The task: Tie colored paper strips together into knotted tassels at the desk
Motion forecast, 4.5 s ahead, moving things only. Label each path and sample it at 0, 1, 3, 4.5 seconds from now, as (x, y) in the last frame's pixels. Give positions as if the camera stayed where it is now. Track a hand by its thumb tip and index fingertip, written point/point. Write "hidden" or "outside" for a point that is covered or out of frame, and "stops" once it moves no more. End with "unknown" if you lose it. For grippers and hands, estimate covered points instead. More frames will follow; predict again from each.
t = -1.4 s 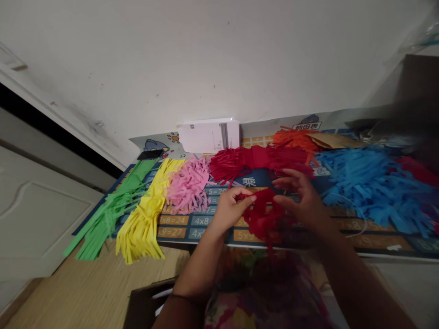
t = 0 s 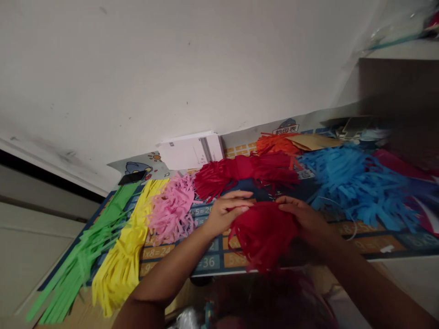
red fringed paper sheet: (263, 230) (325, 186) (256, 224) (249, 224)
left hand: (245, 205)/(250, 204) (188, 150)/(185, 143) (247, 242)/(254, 232) (236, 222)/(235, 222)
right hand: (279, 208)/(279, 205) (367, 180)/(366, 182) unknown

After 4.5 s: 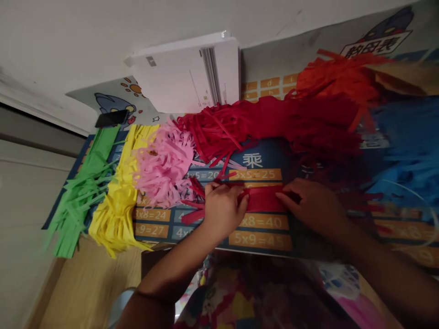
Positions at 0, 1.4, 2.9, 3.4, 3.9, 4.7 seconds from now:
left hand: (246, 195)/(243, 193) (244, 203)/(248, 200) (242, 189)/(239, 190) (255, 200)/(255, 191) (245, 196)/(245, 196) (250, 198)/(255, 196)
right hand: (278, 191)/(282, 196) (279, 202)/(277, 199) (276, 185)/(283, 187) (269, 189)/(274, 191) (283, 190)/(283, 192) (281, 194)/(279, 196)

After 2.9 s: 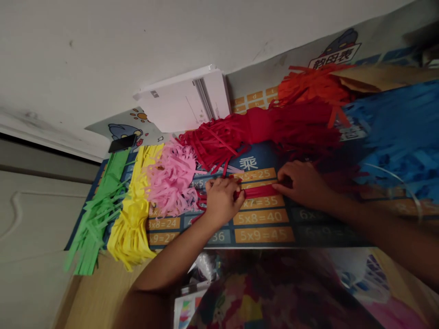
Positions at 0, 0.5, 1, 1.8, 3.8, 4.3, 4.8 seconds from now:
red fringed paper sheet: (259, 192) (262, 190) (263, 192) (263, 191) (270, 191) (298, 291) (291, 253)
left hand: (243, 191)/(240, 192) (256, 199)/(255, 191) (246, 196)/(247, 197) (251, 197)/(256, 195) unknown
right hand: (274, 183)/(280, 184) (267, 187)/(272, 189) (280, 187)/(281, 189) (277, 190)/(276, 192) (275, 198)/(273, 199) (301, 292)/(303, 282) (324, 211)/(314, 211)

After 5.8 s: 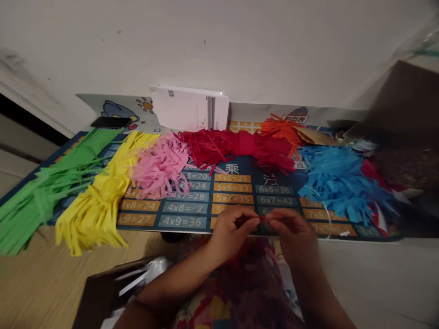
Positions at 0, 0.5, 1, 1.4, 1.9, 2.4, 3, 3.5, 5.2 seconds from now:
red fringed paper sheet: (259, 222) (259, 228) (261, 225) (261, 226) (264, 230) (271, 237) (263, 236) (254, 240) (232, 261)
thin white plastic cord: (325, 207) (325, 207) (325, 207) (325, 207) (325, 207) (325, 207) (329, 211) (276, 231) hidden
left hand: (259, 218)/(258, 222) (262, 226)/(263, 228) (261, 224)/(259, 223) (261, 227)/(261, 223) (268, 239)/(265, 230) (269, 237)/(273, 240) (276, 233)/(272, 236) (268, 228)/(258, 221) (229, 262)/(230, 262)
right hand: (272, 219)/(273, 214) (267, 224)/(267, 223) (266, 221)/(267, 220) (264, 226)/(268, 224) (270, 232)/(269, 232) (275, 232)/(274, 237) (317, 187)/(318, 187) (272, 231)/(270, 236) unknown

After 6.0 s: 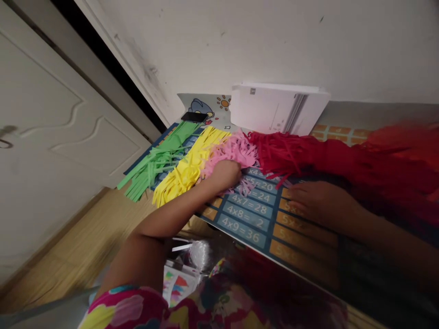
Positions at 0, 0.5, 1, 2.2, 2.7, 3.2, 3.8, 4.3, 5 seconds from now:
pink fringed paper sheet: hidden (226, 163) (235, 159) (240, 130) (307, 183) (346, 232) (326, 222) (322, 218) (326, 219)
left hand: (237, 171)/(237, 173) (236, 167)/(231, 167) (240, 157)/(223, 162) (258, 106)/(251, 112) (280, 193)/(300, 185) (326, 243)/(332, 238) (301, 213)/(301, 214) (307, 207)/(295, 209) (313, 207)/(308, 203)

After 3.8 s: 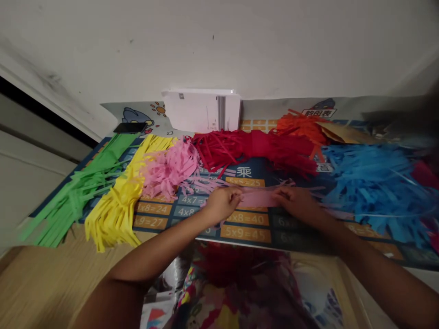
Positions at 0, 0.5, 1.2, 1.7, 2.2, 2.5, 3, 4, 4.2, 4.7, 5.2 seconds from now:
pink fringed paper sheet: (258, 197) (256, 196) (258, 195) (264, 193) (260, 190) (260, 192) (257, 192) stops
left hand: (240, 196)/(241, 197) (244, 190)/(238, 195) (247, 189)/(245, 187) (251, 200)/(250, 197) (247, 194)/(246, 194) (249, 198)/(252, 196) (245, 188)/(240, 193) (247, 193)/(246, 191) (246, 191)/(246, 190) (242, 187)/(242, 188) (243, 186)/(242, 186)
right hand: (274, 195)/(273, 199) (268, 190)/(271, 194) (275, 187)/(277, 185) (278, 201)/(268, 193) (271, 194)/(269, 195) (273, 196)/(271, 201) (269, 190)/(274, 196) (267, 193)/(269, 194) (264, 197)/(265, 194) (271, 188)/(271, 190) (270, 187)/(271, 189)

